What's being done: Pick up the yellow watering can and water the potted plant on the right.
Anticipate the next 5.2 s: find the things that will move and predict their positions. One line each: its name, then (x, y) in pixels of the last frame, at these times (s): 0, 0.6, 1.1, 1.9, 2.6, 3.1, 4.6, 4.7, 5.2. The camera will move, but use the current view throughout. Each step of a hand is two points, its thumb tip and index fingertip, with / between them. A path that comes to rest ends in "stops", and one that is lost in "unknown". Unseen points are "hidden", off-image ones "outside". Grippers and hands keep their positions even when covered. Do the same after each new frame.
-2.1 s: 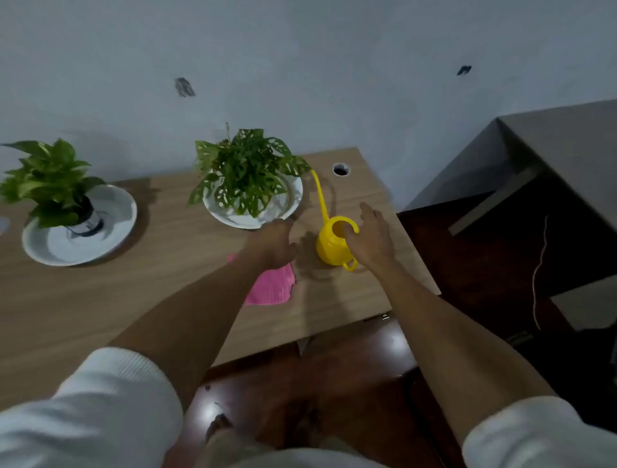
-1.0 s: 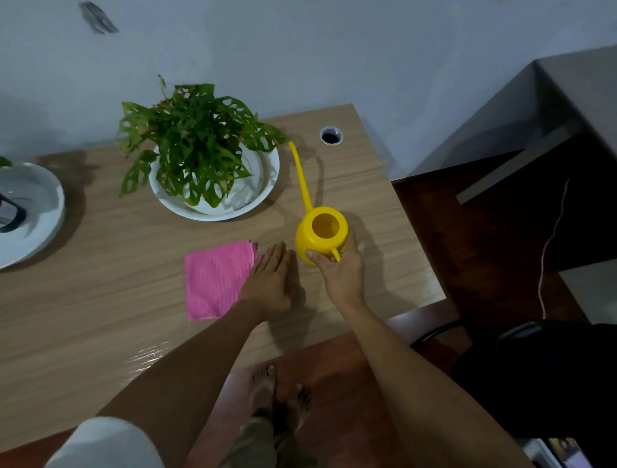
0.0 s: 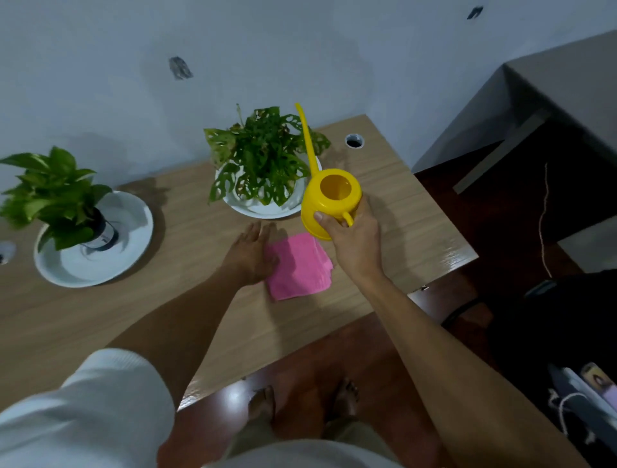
yellow watering can: (329, 203) (275, 216) (277, 206) (282, 208) (289, 191) (282, 208) (299, 195) (295, 190) (276, 207)
left hand: (280, 257)/(267, 222) (233, 272)/(223, 241) (238, 274)/(230, 247) stops
right hand: (317, 213)/(343, 191) (246, 217)/(282, 201) (243, 197)/(281, 195) (246, 198)/(284, 197) (245, 181)/(289, 177) (240, 199)/(285, 191) (256, 180)/(302, 182) (252, 175)/(298, 173) (238, 192)/(283, 198)

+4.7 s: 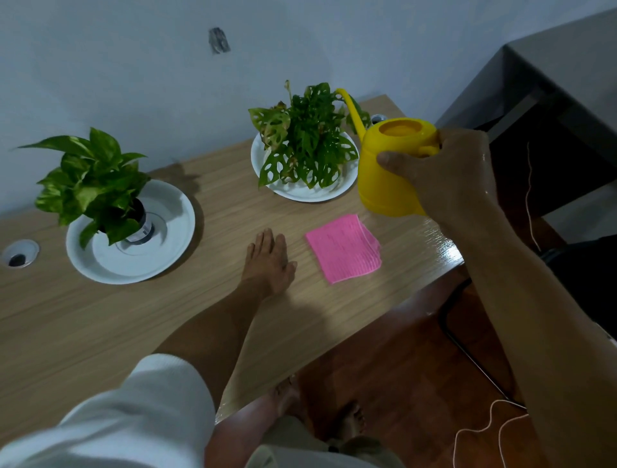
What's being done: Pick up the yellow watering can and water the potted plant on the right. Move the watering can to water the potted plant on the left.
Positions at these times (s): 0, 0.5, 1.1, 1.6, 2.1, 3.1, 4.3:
yellow watering can: (393, 165) (374, 183) (395, 181) (365, 186) (326, 202) (149, 248) (156, 247)
left hand: (294, 261)/(278, 233) (294, 261)/(279, 233) (293, 262)/(279, 233) (290, 263)/(274, 234) (248, 295)/(222, 270) (178, 319)/(149, 299) (177, 319)/(149, 299)
right hand: (376, 147)/(410, 146) (362, 166)/(396, 172) (379, 163)/(414, 164) (354, 167)/(382, 169) (311, 196)/(332, 172) (130, 251)/(146, 216) (123, 254)/(165, 229)

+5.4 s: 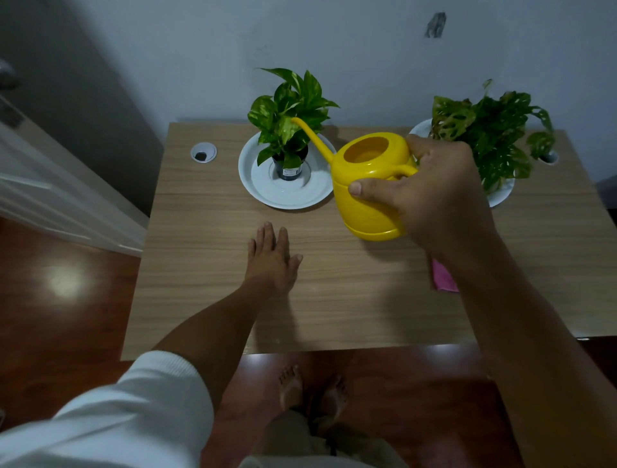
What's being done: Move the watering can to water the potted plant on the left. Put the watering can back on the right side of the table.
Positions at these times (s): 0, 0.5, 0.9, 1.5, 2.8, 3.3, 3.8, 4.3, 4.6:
yellow watering can: (370, 182) (389, 167) (370, 162) (361, 185) (374, 204) (405, 206) (554, 244) (600, 265) (583, 267)
left hand: (298, 253)/(280, 227) (298, 253)/(280, 228) (297, 253)/(280, 227) (297, 253)/(280, 227) (306, 253)/(288, 224) (352, 252)/(331, 223) (497, 267)/(457, 236) (554, 280)/(525, 247) (547, 281)/(520, 252)
right hand: (351, 176)/(377, 162) (369, 159)/(402, 146) (351, 152)/(383, 141) (342, 183)/(364, 151) (369, 207)/(394, 182) (420, 222)/(447, 187) (604, 267)/outside outside outside

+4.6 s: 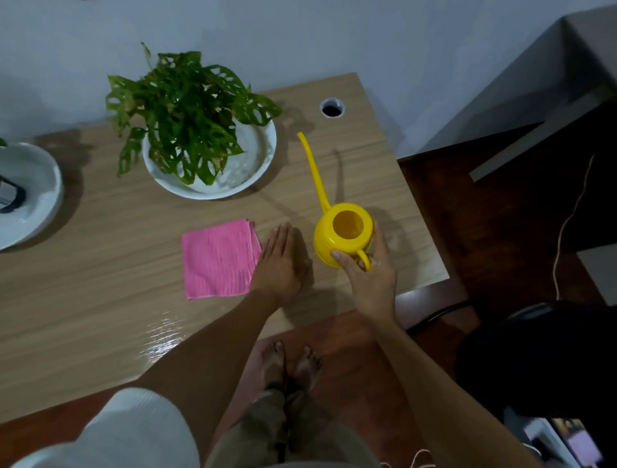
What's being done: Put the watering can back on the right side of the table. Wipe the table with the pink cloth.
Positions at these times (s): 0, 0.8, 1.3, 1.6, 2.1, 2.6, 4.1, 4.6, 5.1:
yellow watering can: (342, 234) (345, 228) (353, 225) stops
pink cloth: (220, 260) (220, 260) (220, 260) (225, 259) (195, 248) (120, 254) (128, 185) (195, 225) (160, 224)
left hand: (305, 259)/(290, 230) (303, 251)/(293, 230) (196, 244)/(199, 242) (187, 243)/(193, 232) (160, 242)/(152, 228) (76, 232)/(78, 239) (108, 259)/(90, 232) (106, 260)/(92, 235) (96, 240)/(79, 214)
right hand: (334, 250)/(365, 220) (334, 241)/(381, 217) (242, 227)/(242, 207) (249, 235)/(241, 216) (208, 211)/(212, 212) (132, 207)/(149, 217) (103, 196)/(126, 166) (173, 239)/(186, 210) (133, 232)/(148, 204)

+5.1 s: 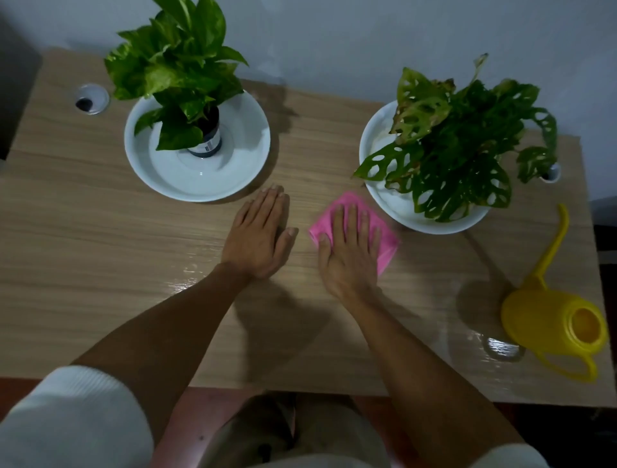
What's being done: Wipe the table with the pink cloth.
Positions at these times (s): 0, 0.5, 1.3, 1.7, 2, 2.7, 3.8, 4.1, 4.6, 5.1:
pink cloth: (354, 234) (338, 128) (325, 215) (340, 119) (320, 136) (307, 131) (265, 243) (288, 204) (163, 246) (94, 137)
left hand: (289, 228)/(279, 193) (285, 223)/(272, 189) (273, 223)/(272, 192) (277, 223)/(275, 190) (273, 221)/(270, 187) (241, 245)/(221, 213) (202, 251)/(197, 224) (120, 247)/(112, 214) (51, 241)/(47, 212) (48, 242)/(35, 217)
right hand: (326, 234)/(343, 206) (318, 124)/(342, 106) (301, 220)/(314, 193) (319, 111)/(341, 96) (293, 130)/(306, 109) (277, 135)/(275, 113) (230, 247)/(240, 216) (259, 201)/(273, 179) (121, 247)/(147, 215) (68, 141)/(86, 115)

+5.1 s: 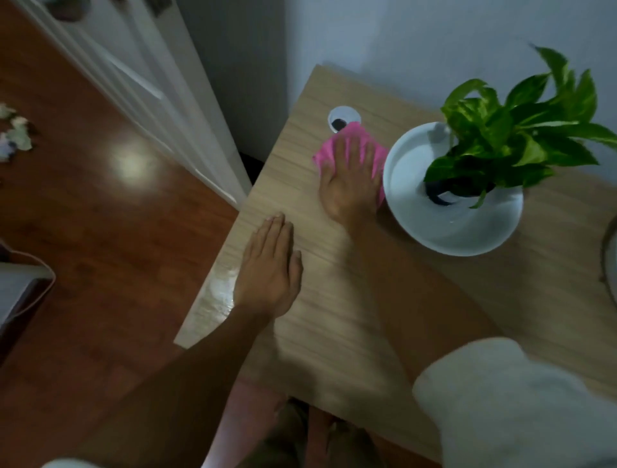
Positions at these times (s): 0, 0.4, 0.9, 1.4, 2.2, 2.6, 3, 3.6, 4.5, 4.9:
pink cloth: (352, 161) (346, 203) (361, 214) (285, 280) (485, 365) (490, 396) outside outside outside outside
left hand: (294, 251)/(285, 223) (291, 250)/(282, 222) (270, 272)/(263, 240) (251, 267)/(241, 232) (376, 299)/(368, 266) (473, 332)/(462, 294) (572, 387)/(550, 345) outside outside outside
right hand: (331, 160)/(346, 138) (320, 212)/(328, 184) (335, 223)/(337, 189) (242, 326)/(235, 291) (457, 378)/(449, 341) (456, 410)/(446, 372) (612, 396)/(615, 361) outside outside (598, 451)/(612, 417)

